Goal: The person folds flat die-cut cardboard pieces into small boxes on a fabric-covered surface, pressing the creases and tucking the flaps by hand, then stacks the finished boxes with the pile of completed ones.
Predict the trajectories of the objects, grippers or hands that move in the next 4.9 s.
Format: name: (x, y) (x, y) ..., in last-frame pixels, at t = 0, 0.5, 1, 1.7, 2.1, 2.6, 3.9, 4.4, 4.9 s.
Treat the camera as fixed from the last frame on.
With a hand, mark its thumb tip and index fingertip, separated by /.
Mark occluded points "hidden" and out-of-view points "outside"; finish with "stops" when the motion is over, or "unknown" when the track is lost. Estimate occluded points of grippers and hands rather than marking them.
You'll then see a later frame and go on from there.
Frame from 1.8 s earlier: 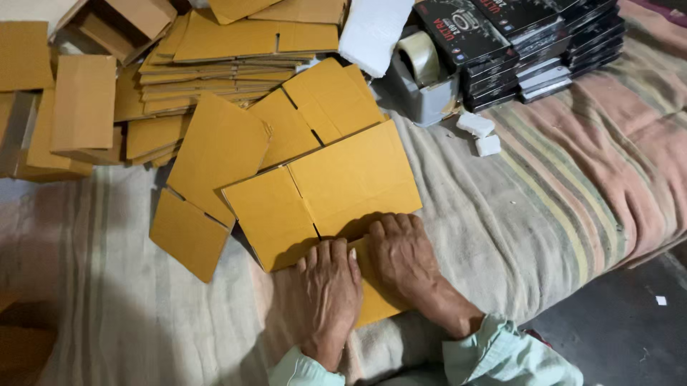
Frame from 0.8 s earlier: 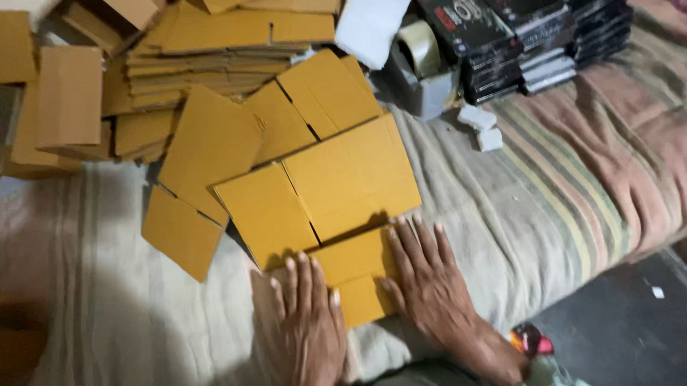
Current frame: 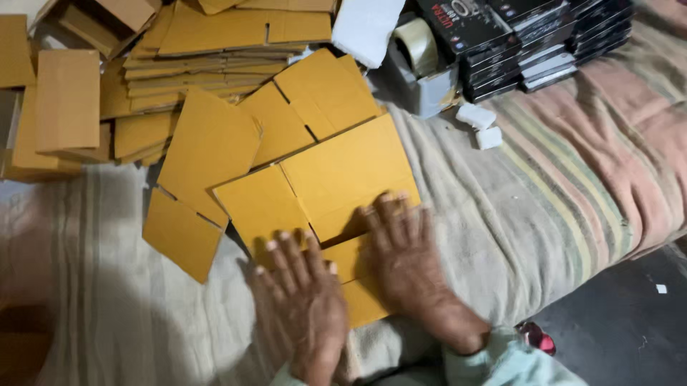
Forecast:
left hand: (332, 267)/(302, 234) (320, 269)/(290, 238) (310, 269)/(277, 239) (325, 261)/(298, 228) (316, 264)/(286, 235) (316, 268)/(284, 239) (319, 244)/(279, 219) (324, 254)/(285, 229) (323, 264)/(285, 237)
right hand: (364, 252)/(372, 206) (371, 250)/(380, 204) (379, 242)/(388, 199) (356, 256)/(362, 212) (382, 245)/(388, 200) (371, 241)/(381, 198) (370, 231)/(380, 187) (371, 241)/(385, 197) (378, 251)/(382, 205)

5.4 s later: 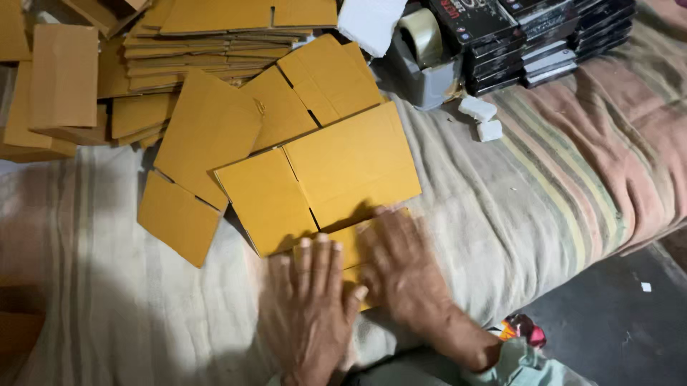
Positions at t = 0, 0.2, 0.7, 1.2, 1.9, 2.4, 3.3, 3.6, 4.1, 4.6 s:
left hand: (357, 287)/(330, 244) (366, 314)/(331, 257) (375, 318)/(332, 243) (352, 321)/(311, 253) (353, 294)/(315, 247) (337, 259)/(302, 229) (342, 292)/(268, 242) (340, 304)/(305, 269) (334, 267)/(310, 245) (346, 255)/(323, 230)
right hand: (366, 273)/(366, 227) (365, 299)/(363, 245) (357, 321)/(360, 249) (409, 282)/(396, 230) (365, 286)/(373, 230) (372, 236)/(378, 201) (388, 258)/(409, 195) (402, 288)/(407, 261) (350, 255)/(358, 216) (364, 242)/(374, 202)

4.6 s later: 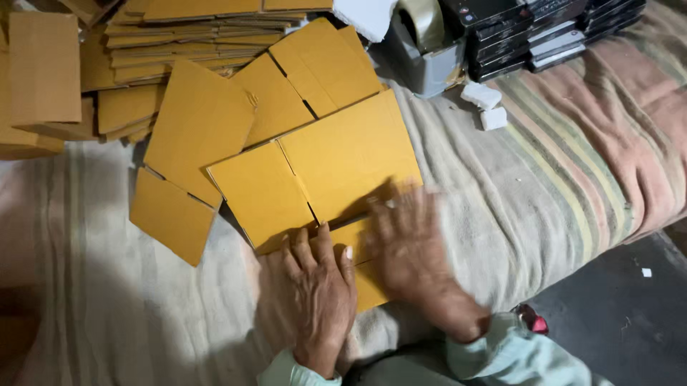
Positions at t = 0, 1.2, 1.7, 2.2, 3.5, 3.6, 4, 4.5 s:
left hand: (345, 250)/(321, 224) (332, 253)/(304, 224) (324, 252)/(289, 224) (333, 243)/(292, 215) (306, 243)/(272, 210) (324, 237)/(295, 204) (320, 266)/(287, 233) (314, 273)/(283, 241)
right hand: (363, 237)/(374, 195) (370, 236)/(378, 194) (367, 239)/(388, 188) (355, 228)/(374, 178) (385, 213)/(391, 167) (355, 232)/(360, 186) (388, 244)/(387, 196) (407, 239)/(405, 193)

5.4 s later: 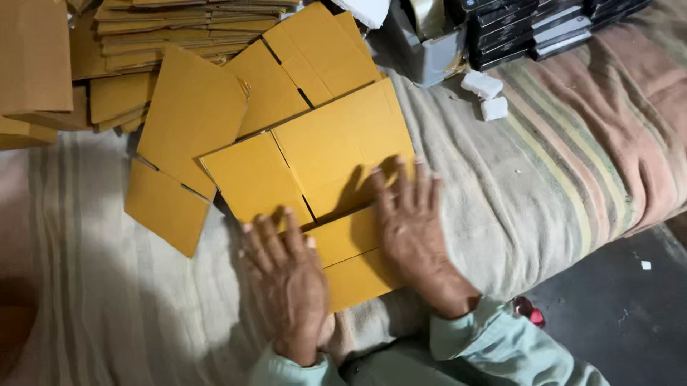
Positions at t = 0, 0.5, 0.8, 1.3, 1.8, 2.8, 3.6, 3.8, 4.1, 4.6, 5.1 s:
small yellow cardboard box: (354, 256) (354, 255) (359, 250) (360, 251) (360, 251) (358, 254) (357, 256) (361, 256) (358, 239) hidden hidden
small yellow cardboard box: (311, 160) (311, 160) (311, 160) (311, 160) (311, 160) (311, 160) (311, 160) (311, 160) (311, 160) (315, 159) (323, 173)
left hand: (314, 239)/(286, 208) (309, 238)/(281, 204) (331, 233)/(310, 197) (331, 232)/(311, 196) (331, 243)/(321, 211) (328, 228)/(317, 228) (356, 307)/(325, 264) (351, 305)/(315, 266) (269, 301)/(248, 271) (254, 220)/(217, 209) (258, 226)/(244, 211)
right hand: (386, 209)/(381, 166) (391, 207)/(389, 162) (352, 221)/(346, 177) (347, 222)/(347, 179) (345, 230)/(335, 200) (335, 231)/(342, 221) (404, 251)/(419, 209) (408, 242)/(409, 210) (421, 223)/(418, 194) (297, 296)/(287, 241) (415, 151)/(410, 136)

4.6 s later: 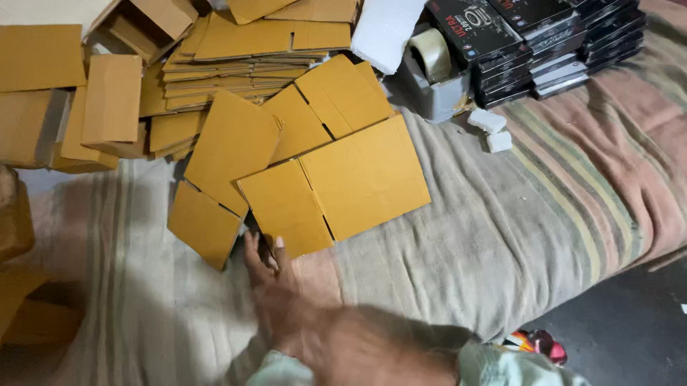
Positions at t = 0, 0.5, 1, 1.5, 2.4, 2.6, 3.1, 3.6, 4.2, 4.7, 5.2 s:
small yellow cardboard box: (335, 184) (342, 198) (346, 236) (340, 243) (355, 247) (353, 249) (360, 247) (362, 245) (365, 247) (359, 252) (354, 252)
left hand: (278, 240)/(245, 229) (280, 247)/(269, 232) (282, 271)/(290, 250) (334, 308)/(303, 257) (330, 264)/(290, 219) (329, 271)/(312, 230) (307, 269)/(301, 228) (306, 269)/(296, 230) (360, 232)/(341, 201) (332, 227)/(310, 212) (322, 240)/(279, 218)
right hand: (314, 312)/(307, 259) (427, 180)/(423, 167) (428, 244)/(429, 210) (403, 257)/(393, 229) (384, 240)/(413, 179) (390, 242)/(391, 203) (317, 280)/(315, 227) (313, 284)/(312, 232) (371, 249)/(381, 202) (372, 254)/(377, 204) (392, 245)/(410, 196)

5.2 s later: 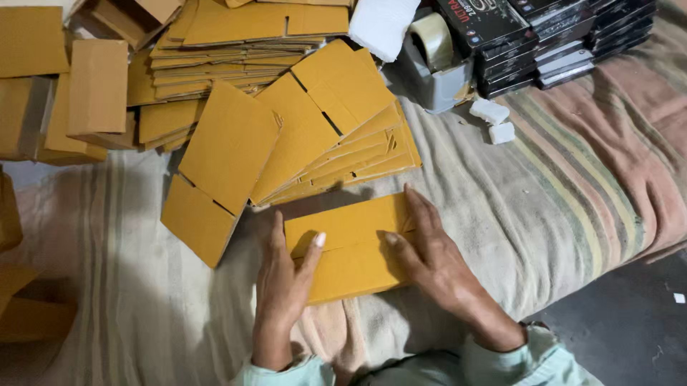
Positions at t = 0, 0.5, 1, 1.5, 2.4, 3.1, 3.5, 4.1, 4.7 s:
small yellow cardboard box: (352, 247) (353, 244) (350, 244) (349, 223) (363, 241) (363, 233) (363, 231) (364, 231) (361, 238)
left hand: (319, 234)/(275, 211) (318, 238)/(277, 208) (303, 244)/(311, 242) (315, 267)/(301, 233) (338, 259)/(279, 223) (319, 252)/(309, 214) (281, 265)/(288, 213) (339, 210)/(335, 199) (340, 208)/(330, 218)
right hand: (392, 239)/(409, 189) (379, 249)/(390, 195) (393, 229)/(402, 194) (405, 246)/(402, 188) (422, 237)/(430, 198) (383, 212)/(393, 173) (289, 248)/(292, 204) (340, 216)/(347, 181) (345, 219)/(361, 208)

